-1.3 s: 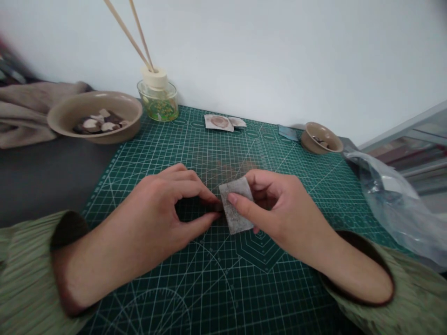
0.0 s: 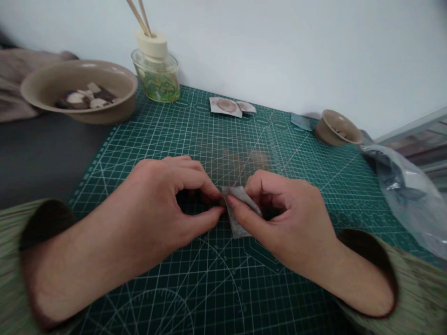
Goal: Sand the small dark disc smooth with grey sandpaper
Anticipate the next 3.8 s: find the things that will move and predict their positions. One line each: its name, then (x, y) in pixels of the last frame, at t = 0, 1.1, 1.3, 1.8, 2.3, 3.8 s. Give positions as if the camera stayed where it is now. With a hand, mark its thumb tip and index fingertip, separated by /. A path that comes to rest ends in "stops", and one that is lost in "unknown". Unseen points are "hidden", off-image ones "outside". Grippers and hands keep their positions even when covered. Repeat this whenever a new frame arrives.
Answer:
grey sandpaper piece: (241, 209) (242, 207) (242, 212) (246, 209) (244, 207) (243, 196)

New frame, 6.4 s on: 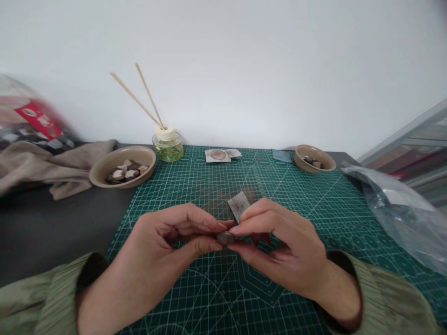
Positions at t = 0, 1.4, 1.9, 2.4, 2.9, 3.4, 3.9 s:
small dark disc: (225, 238) (230, 251) (228, 249) (228, 249) (229, 246) (227, 251) (228, 244)
right hand: (223, 243)/(230, 240) (226, 263)/(236, 252) (224, 258)/(231, 245) (222, 258)/(232, 245) (223, 254)/(228, 239) (221, 262)/(227, 243) (232, 249)/(227, 239)

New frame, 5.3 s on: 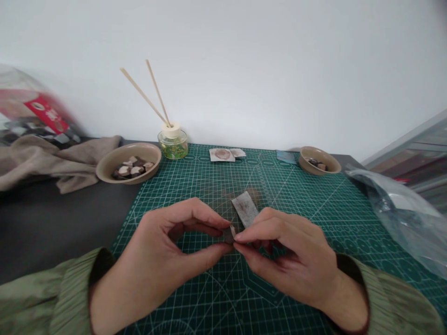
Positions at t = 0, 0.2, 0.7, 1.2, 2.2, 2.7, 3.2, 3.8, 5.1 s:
small dark disc: (230, 234) (230, 235) (232, 235) (234, 244) (230, 235) (235, 244) (236, 246) (235, 248) (235, 234)
left hand: (230, 242)/(233, 235) (227, 241)/(229, 237) (224, 240)/(233, 232) (223, 249)/(231, 246) (229, 235)/(228, 232) (232, 239)/(237, 240) (238, 248)/(240, 243) (232, 251)/(240, 248) (235, 244)/(233, 238)
right hand: (233, 240)/(237, 244) (237, 239)/(239, 249) (244, 230)/(242, 233) (230, 255)/(235, 246) (227, 241)/(232, 229) (229, 247)/(228, 236) (230, 252)/(230, 239) (234, 251)/(224, 242) (235, 240)/(232, 231)

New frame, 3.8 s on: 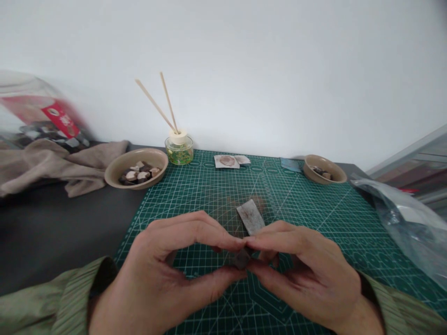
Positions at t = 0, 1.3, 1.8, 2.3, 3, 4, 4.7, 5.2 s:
small dark disc: (242, 259) (241, 244) (241, 245) (241, 247) (241, 247) (225, 230) stops
grey sandpaper piece: (251, 217) (251, 217) (251, 217) (251, 217) (251, 217) (250, 206) (249, 208) (259, 218)
left hand: (239, 262)/(250, 261) (242, 255)/(240, 248) (239, 252)/(240, 244) (238, 253)/(239, 245) (236, 252)/(237, 244) (232, 228)/(231, 203) (246, 217)/(245, 194) (255, 238)/(233, 242)
right hand: (240, 263)/(233, 254) (242, 251)/(240, 242) (241, 253)/(239, 242) (240, 255)/(241, 246) (242, 252)/(245, 245) (239, 202)/(240, 190) (250, 208)/(254, 205) (279, 237)/(282, 265)

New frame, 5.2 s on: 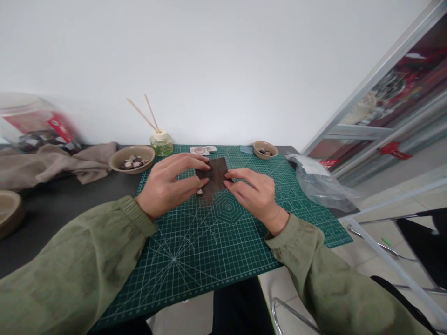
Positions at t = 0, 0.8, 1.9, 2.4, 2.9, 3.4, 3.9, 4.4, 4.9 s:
small dark disc: (199, 193) (199, 193) (208, 183) (211, 184) (211, 184) (210, 187) (210, 186) (219, 184) (215, 191)
grey sandpaper piece: (213, 174) (213, 194) (213, 194) (213, 194) (213, 194) (213, 194) (213, 194) (213, 192) (211, 191)
left hand: (208, 179)/(200, 187) (197, 194)/(196, 183) (212, 179)/(206, 194) (213, 183)/(207, 189) (210, 188)/(209, 183) (213, 191)/(210, 183) (210, 187)/(208, 184) (204, 196)/(206, 193) (202, 201)/(213, 194)
right hand: (223, 180)/(227, 196) (217, 169)/(216, 166) (206, 184)/(210, 184) (204, 190)/(210, 185) (210, 177)/(213, 185) (208, 189)/(210, 185) (201, 193)/(208, 185) (217, 186)/(218, 183) (213, 192)/(214, 190)

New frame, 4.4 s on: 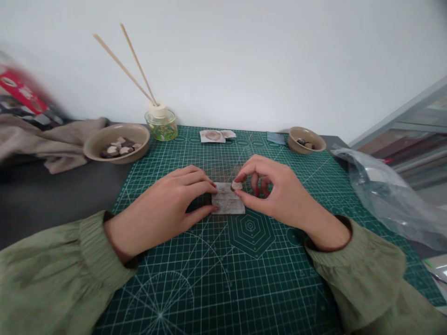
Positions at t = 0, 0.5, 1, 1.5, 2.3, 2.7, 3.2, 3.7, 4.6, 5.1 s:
small dark disc: (237, 187) (230, 194) (230, 193) (227, 189) (228, 184) (227, 190) stops
grey sandpaper piece: (228, 199) (225, 198) (225, 198) (225, 198) (215, 185) (219, 191) stops
left hand: (214, 203)/(218, 199) (211, 212)/(227, 201) (208, 216)/(225, 199) (209, 217)/(222, 196) (205, 210)/(216, 196) (208, 215)/(224, 203) (209, 218)/(223, 198) (208, 215)/(225, 192) (204, 214)/(229, 196) (205, 214)/(228, 198)
right hand: (235, 190)/(236, 186) (228, 197)/(229, 194) (228, 195)/(228, 193) (227, 193)/(225, 190) (227, 189)/(227, 185) (226, 192)/(223, 190) (224, 191)/(223, 188) (223, 189)/(225, 187) stops

